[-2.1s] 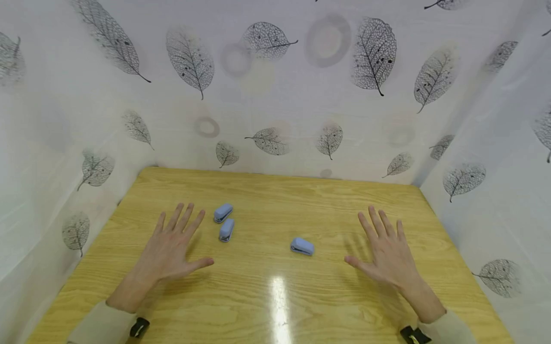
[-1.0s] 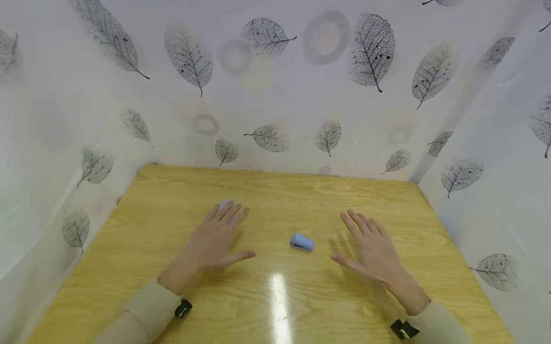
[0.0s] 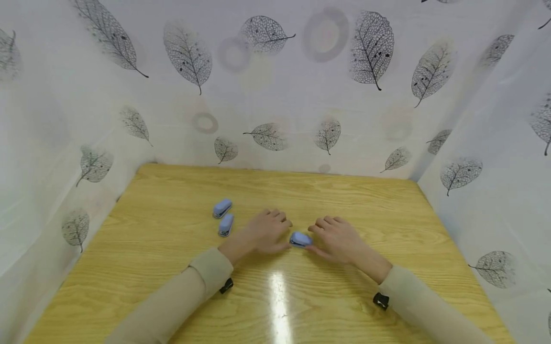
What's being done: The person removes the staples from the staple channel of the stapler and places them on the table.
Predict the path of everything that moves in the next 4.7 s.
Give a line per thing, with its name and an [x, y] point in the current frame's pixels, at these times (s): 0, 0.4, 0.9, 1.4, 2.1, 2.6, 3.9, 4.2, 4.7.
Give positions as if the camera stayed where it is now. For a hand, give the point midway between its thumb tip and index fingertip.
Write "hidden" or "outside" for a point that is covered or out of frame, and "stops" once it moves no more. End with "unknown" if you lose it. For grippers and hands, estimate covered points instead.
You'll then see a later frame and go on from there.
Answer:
small blue stapler: [301, 240] [302, 239] [316, 241] [335, 238] [336, 236] [335, 236] [346, 235] [346, 233] [345, 229]
left hand: [291, 236] [295, 241] [309, 244] [328, 241] [330, 239] [329, 240] [332, 243] stops
right hand: [307, 241] [310, 244] [324, 245] [343, 242] [334, 239] [333, 238] [353, 229] [355, 227] [354, 222]

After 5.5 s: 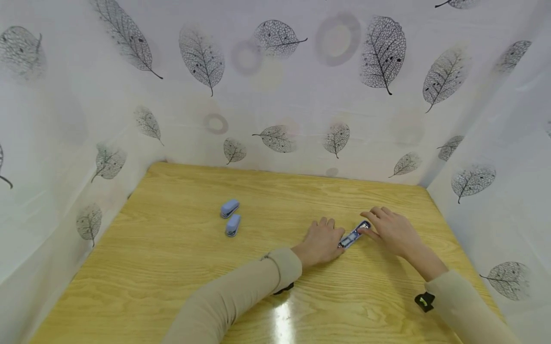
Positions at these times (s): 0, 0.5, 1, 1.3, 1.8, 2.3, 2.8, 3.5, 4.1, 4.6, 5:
strip of metal staples: hidden hidden hidden hidden hidden hidden [363, 250] [358, 261] [356, 261] hidden hidden
left hand: [343, 244] [343, 245] [343, 245] [343, 244] [343, 244] [342, 245] [343, 245] [342, 245] [319, 244] [276, 236] [237, 226]
right hand: [361, 223] [360, 228] [355, 237] [349, 240] [347, 243] [352, 239] [366, 249] [360, 258] [350, 246] [316, 237] [289, 232]

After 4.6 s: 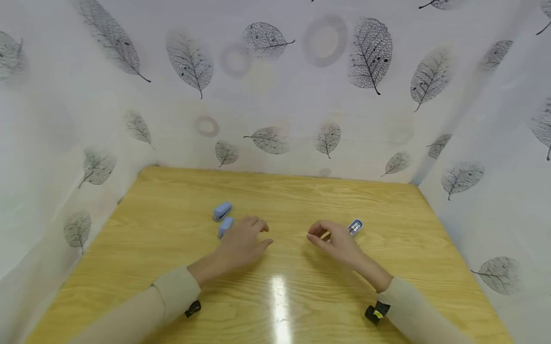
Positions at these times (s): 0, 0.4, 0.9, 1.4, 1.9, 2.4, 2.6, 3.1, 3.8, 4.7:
small blue stapler: [226, 226] [226, 226] [226, 226] [236, 225] [250, 226] [260, 226] [266, 229] [283, 233] stops
left hand: [269, 238] [229, 228] [223, 232] [231, 229] [247, 230] [257, 231] [260, 233] [275, 238] [281, 241] [281, 242]
right hand: [308, 237] [282, 233] [260, 227] [254, 224] [255, 226] [263, 226] [270, 227] [287, 233] stops

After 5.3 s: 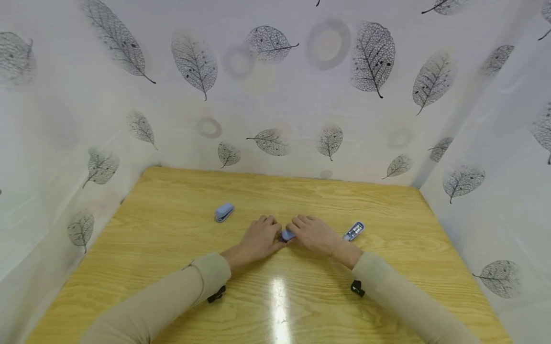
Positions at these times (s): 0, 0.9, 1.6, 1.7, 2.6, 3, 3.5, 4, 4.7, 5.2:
small blue stapler: [288, 234] [293, 235] [297, 234] [297, 234] [298, 225] [298, 224] [296, 226] [295, 226] [299, 225] [300, 226]
right hand: [289, 235] [299, 231] [311, 229] [312, 229] [309, 216] [307, 214] [307, 217] [304, 219] [296, 230] [294, 233]

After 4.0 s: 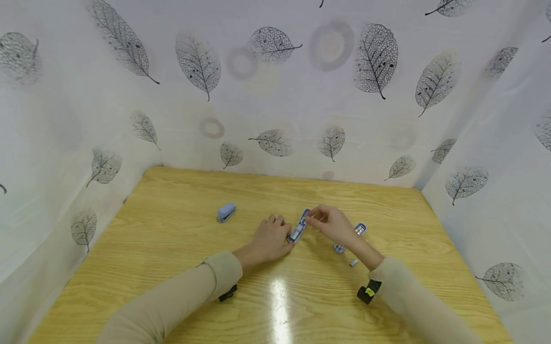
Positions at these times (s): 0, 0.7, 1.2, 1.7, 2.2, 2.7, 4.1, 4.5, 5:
strip of metal staples: hidden hidden hidden hidden [301, 228] [306, 243] [299, 259] stops
left hand: [290, 243] [290, 243] [291, 242] [290, 242] [291, 242] [291, 243] [277, 240] [245, 223] [222, 213]
right hand: [307, 219] [298, 231] [296, 234] [296, 235] [304, 228] [307, 239] [297, 239] [274, 223] [246, 211]

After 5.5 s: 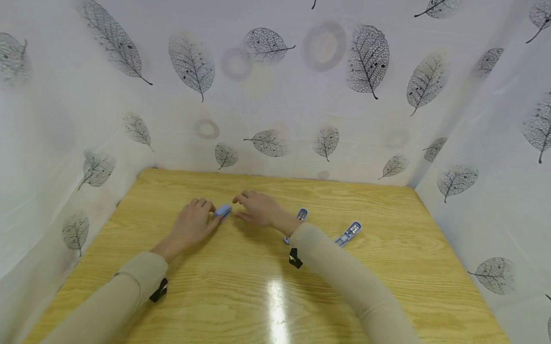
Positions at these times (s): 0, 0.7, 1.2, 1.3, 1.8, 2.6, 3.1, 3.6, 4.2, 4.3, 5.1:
small blue stapler: [222, 212] [235, 221] [239, 228] [240, 230] [243, 239] [241, 242] [240, 241] [244, 239] [249, 237] [250, 236] [251, 231]
left hand: [216, 215] [230, 225] [232, 234] [232, 236] [238, 247] [236, 250] [235, 249] [235, 250] [236, 249] stops
right hand: [233, 209] [238, 218] [244, 224] [245, 226] [248, 237] [243, 240] [243, 238] [247, 234] [255, 231] [257, 230] [260, 220]

